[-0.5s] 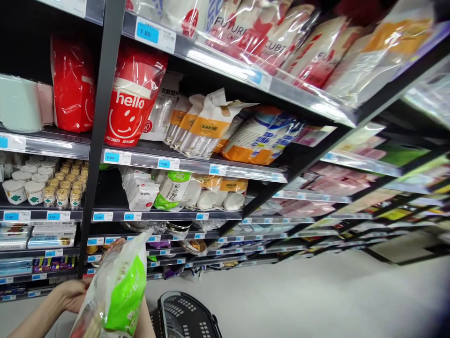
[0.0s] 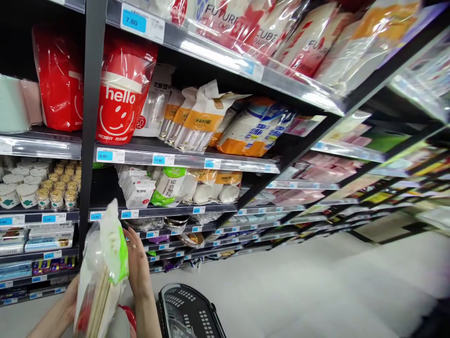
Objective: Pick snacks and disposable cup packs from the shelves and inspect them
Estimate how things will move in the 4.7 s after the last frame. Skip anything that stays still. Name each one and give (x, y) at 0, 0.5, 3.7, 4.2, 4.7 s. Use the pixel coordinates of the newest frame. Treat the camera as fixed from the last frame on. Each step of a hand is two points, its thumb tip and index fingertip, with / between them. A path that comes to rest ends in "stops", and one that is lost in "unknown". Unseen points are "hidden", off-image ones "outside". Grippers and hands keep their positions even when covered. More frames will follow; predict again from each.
green and clear tableware pack: (102, 277) (126, 258) hidden hidden hidden
small white disposable cup pack: (141, 192) (141, 192) hidden (146, 196) (118, 283)
right hand: (144, 255)/(131, 231) (134, 304)/(145, 255) (129, 199)/(155, 195) (128, 202)/(154, 198) (127, 302)/(111, 273)

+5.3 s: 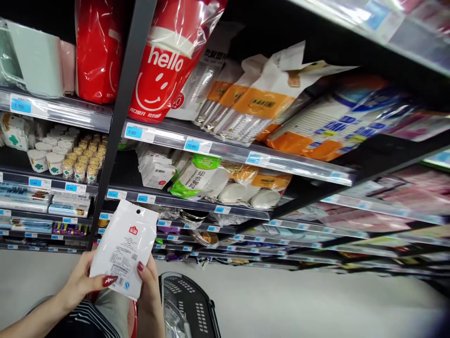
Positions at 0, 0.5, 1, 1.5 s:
small white disposable cup pack: (125, 249) (126, 251) (129, 273) (129, 264)
left hand: (114, 277)/(115, 259) (116, 281)/(122, 265) (110, 304)/(127, 276) (111, 297)/(125, 270)
right hand: (138, 264)/(132, 237) (139, 265)/(134, 239) (139, 295)/(136, 256) (139, 283)/(134, 251)

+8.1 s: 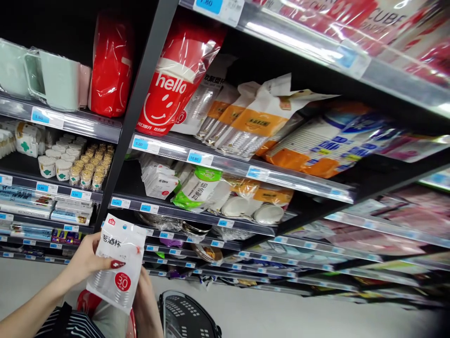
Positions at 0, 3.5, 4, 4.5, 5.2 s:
small white disposable cup pack: (118, 263) (91, 257) (97, 261) (115, 260) (120, 265)
right hand: (134, 261)/(126, 260) (122, 236)/(120, 226) (123, 225)/(119, 233) (139, 223)/(137, 236) (143, 226)/(140, 234)

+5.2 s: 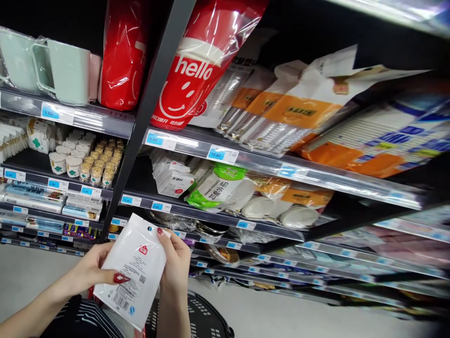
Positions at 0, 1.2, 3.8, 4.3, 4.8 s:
small white disposable cup pack: (133, 270) (128, 256) hidden hidden hidden
small white disposable cup pack: (176, 183) (176, 183) (195, 178) (198, 178) (202, 243)
left hand: (126, 277)/(137, 252) (121, 244)/(128, 246) (178, 188)/(171, 177) (182, 186)/(173, 171) (168, 239)/(164, 227)
right hand: (157, 229)/(154, 237) (140, 225)/(144, 234) unknown

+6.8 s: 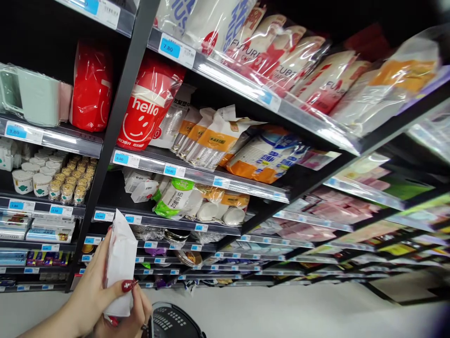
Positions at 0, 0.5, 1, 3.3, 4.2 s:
small white disposable cup pack: (120, 266) (121, 264) (125, 269) (122, 285) (107, 279)
left hand: (123, 275)/(111, 232) (122, 271)/(112, 232) (127, 278)/(116, 235) (96, 268)/(145, 273) (96, 251)/(99, 236)

